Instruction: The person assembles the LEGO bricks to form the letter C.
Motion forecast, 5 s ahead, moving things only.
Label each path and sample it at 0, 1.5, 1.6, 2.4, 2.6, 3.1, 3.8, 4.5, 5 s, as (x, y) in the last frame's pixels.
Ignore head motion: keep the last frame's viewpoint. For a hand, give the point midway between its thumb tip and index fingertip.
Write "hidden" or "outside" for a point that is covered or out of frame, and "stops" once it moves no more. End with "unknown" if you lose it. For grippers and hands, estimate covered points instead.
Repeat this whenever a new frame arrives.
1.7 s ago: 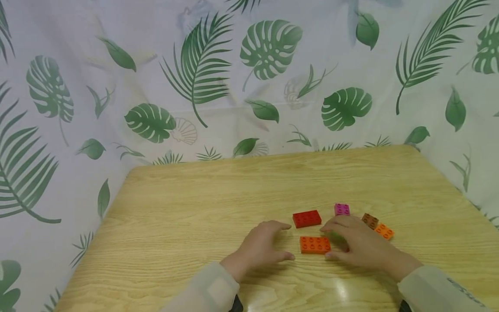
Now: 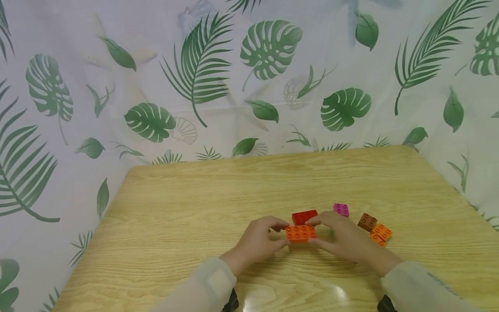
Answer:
long orange brick: (301, 233) (262, 236) (262, 237) stops
left hand: (295, 227) (260, 229) (259, 230) stops
right hand: (309, 226) (274, 229) (274, 230) (274, 234) (274, 233) (283, 225) (316, 225) (346, 233) (355, 242)

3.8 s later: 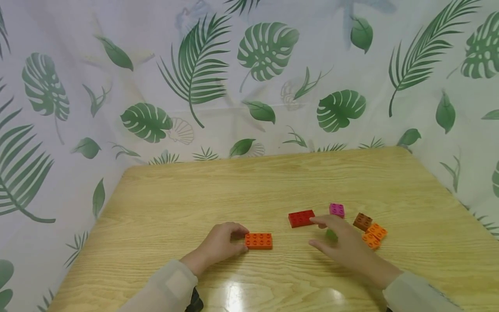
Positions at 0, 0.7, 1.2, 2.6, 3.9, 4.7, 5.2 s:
magenta square brick: (350, 249) (350, 249) (350, 249) (330, 241) (279, 234) (272, 236) (272, 236)
right hand: (312, 224) (342, 233) (350, 241) (329, 235) (282, 228) (275, 230) (274, 231)

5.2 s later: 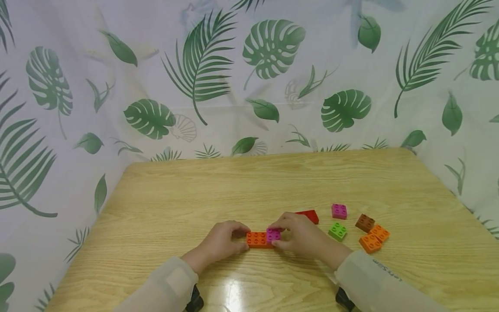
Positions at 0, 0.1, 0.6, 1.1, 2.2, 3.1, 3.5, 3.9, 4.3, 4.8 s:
orange square brick: (370, 244) (370, 244) (370, 244) (370, 244) (370, 244) (370, 244) (371, 243) (370, 236) (356, 227) (320, 222)
right hand: (276, 231) (276, 231) (278, 227) (298, 225) (351, 231) (371, 240) (370, 239) (367, 232) (356, 223) (322, 217)

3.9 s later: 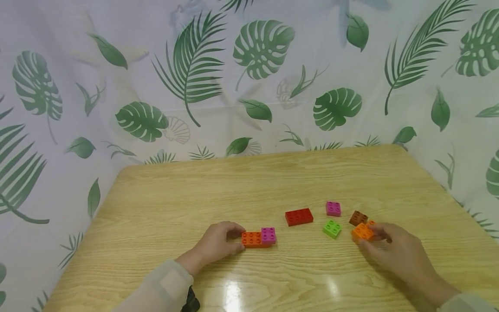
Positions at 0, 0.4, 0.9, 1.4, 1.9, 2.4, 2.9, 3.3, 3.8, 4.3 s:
orange square brick: (363, 232) (348, 223) (313, 220) (281, 219) (260, 224) (248, 232) (244, 234) (241, 235) stops
right hand: (360, 229) (349, 220) (316, 215) (287, 215) (267, 218) (257, 226) (253, 228) stops

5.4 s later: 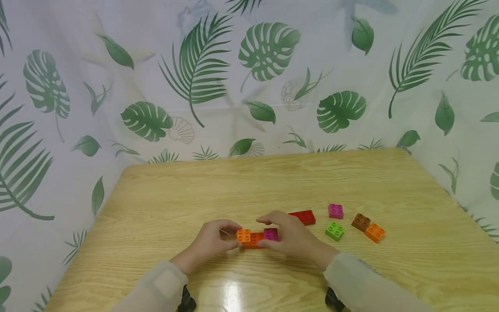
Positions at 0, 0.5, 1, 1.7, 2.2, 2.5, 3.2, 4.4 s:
orange square brick: (375, 232) (375, 232) (375, 232) (375, 232) (375, 232) (376, 231) (373, 219) (290, 215)
right hand: (264, 226) (289, 223) (313, 218) (349, 216) (366, 220) (370, 225) (368, 214) (293, 211)

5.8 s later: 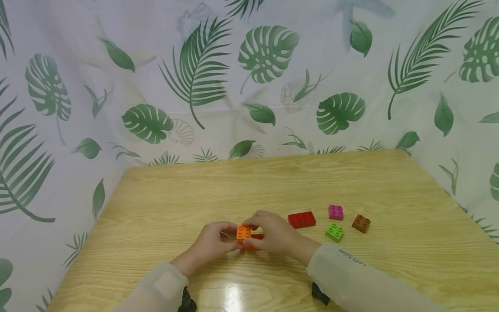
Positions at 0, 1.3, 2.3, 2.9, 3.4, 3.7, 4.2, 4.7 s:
right hand: (251, 228) (251, 228) (261, 224) (297, 217) (327, 211) (341, 209) (354, 209) (357, 216)

